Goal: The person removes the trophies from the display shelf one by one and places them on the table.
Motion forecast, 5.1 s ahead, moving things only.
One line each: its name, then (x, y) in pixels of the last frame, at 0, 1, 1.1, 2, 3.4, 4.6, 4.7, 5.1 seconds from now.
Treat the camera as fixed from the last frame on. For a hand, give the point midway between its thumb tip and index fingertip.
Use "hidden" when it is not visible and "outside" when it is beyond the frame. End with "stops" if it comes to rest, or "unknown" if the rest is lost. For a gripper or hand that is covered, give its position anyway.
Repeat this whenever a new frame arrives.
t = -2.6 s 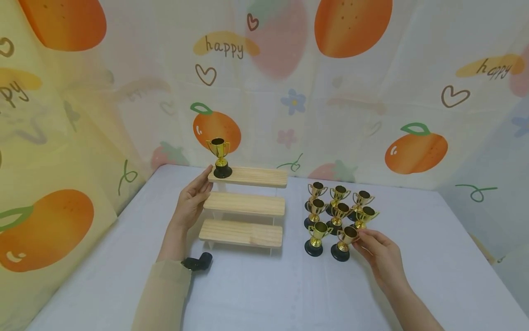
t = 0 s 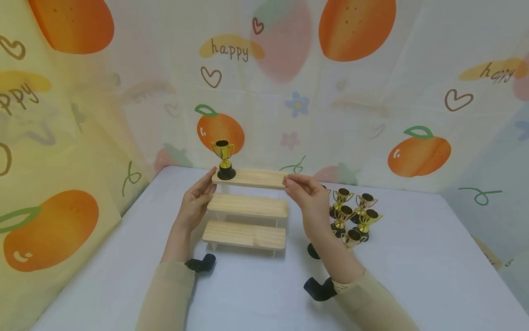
small gold trophy with black base: (224, 159) (224, 159) (224, 159) (224, 158) (242, 166) (280, 181) (284, 183) (307, 188)
right hand: (283, 179) (236, 147) (235, 147) (228, 145) (248, 152) (288, 169) (293, 170) (317, 176)

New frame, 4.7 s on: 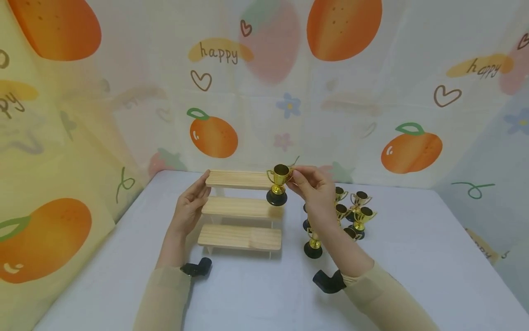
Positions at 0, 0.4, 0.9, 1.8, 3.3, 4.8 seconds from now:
small gold trophy with black base: (279, 185) (301, 189) (326, 194) (363, 209) (379, 227) (368, 243)
right hand: (287, 172) (310, 177) (335, 182) (374, 198) (392, 216) (377, 230)

